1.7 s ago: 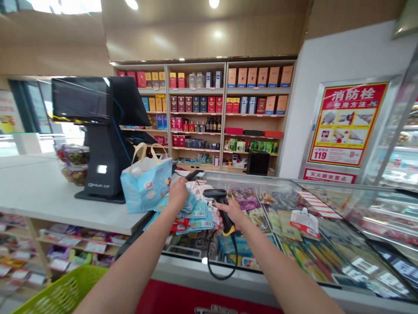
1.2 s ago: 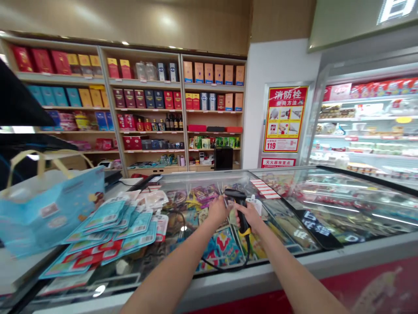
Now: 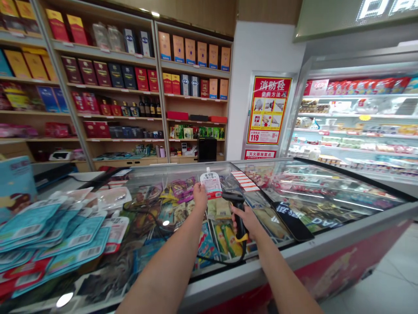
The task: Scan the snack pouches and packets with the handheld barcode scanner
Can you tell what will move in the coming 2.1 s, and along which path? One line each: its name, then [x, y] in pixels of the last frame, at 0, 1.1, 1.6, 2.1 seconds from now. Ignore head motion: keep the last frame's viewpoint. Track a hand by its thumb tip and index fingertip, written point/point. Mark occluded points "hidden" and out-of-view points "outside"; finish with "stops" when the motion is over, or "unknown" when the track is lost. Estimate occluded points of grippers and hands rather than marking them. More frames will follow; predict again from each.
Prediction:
black and yellow barcode scanner: [238, 212] [234, 213] [143, 219] [58, 246]
red and white spout pouch: [211, 185] hidden [112, 194] [33, 215]
right hand: [230, 206]/[234, 214] [226, 207]/[228, 213] [125, 218]/[139, 221] [17, 253]/[56, 242]

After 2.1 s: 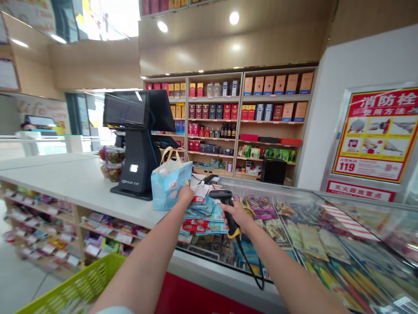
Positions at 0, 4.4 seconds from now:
black and yellow barcode scanner: [227, 209] [307, 253]
red and white spout pouch: [198, 189] [260, 241]
left hand: [190, 191]/[191, 191] [255, 237]/[248, 239]
right hand: [218, 205]/[223, 207] [306, 246]/[294, 240]

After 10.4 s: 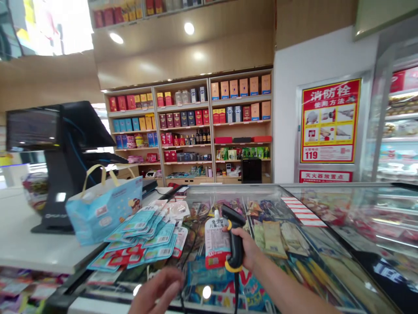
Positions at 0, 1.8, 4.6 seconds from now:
black and yellow barcode scanner: [234, 234] [212, 223] [310, 243]
red and white spout pouch: [217, 242] [191, 204] [286, 218]
right hand: [232, 229]/[226, 230] [204, 222]/[211, 228] [295, 232]/[304, 241]

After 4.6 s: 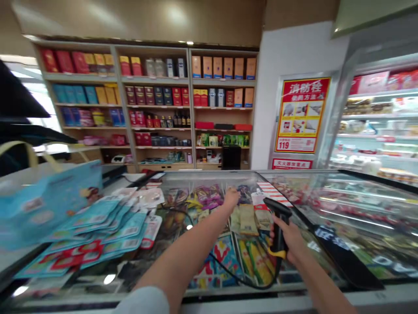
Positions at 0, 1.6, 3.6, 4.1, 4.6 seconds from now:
black and yellow barcode scanner: [278, 224] [186, 217] [284, 213] [253, 214] [187, 216]
light blue spout pouch: hidden hidden [258, 196] [265, 203] [265, 203]
right hand: [267, 215]/[274, 222] [173, 218]/[181, 221] [273, 204]/[279, 209] [242, 207]/[247, 212] [178, 211]/[185, 218]

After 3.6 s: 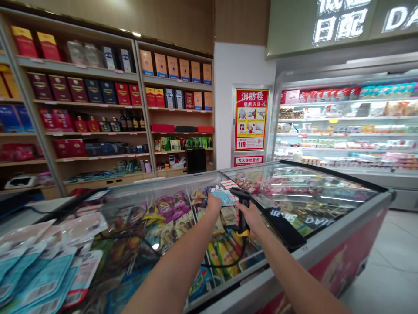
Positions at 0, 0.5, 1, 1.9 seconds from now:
black and yellow barcode scanner: [242, 208] [216, 216] [140, 240] [136, 249]
left hand: [219, 198]/[218, 193] [186, 201]/[184, 201] [17, 260]/outside unknown
right hand: [233, 202]/[238, 205] [205, 212]/[211, 216] [127, 237]/[137, 243] [119, 250]/[132, 254]

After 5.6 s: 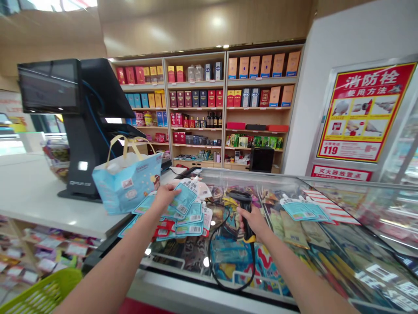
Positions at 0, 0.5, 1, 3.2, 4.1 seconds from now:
black and yellow barcode scanner: [246, 213] [241, 215] [241, 218] [316, 223] [237, 214]
light blue spout pouch: [182, 198] [210, 186] [211, 187] [307, 207] [307, 207]
left hand: [183, 190]/[180, 191] [204, 184]/[204, 189] [203, 186]/[204, 189] [292, 215]/[288, 202] [181, 214]/[176, 196]
right hand: [235, 208]/[241, 213] [231, 211]/[237, 218] [231, 215]/[236, 222] [300, 215]/[307, 220] [226, 209]/[233, 214]

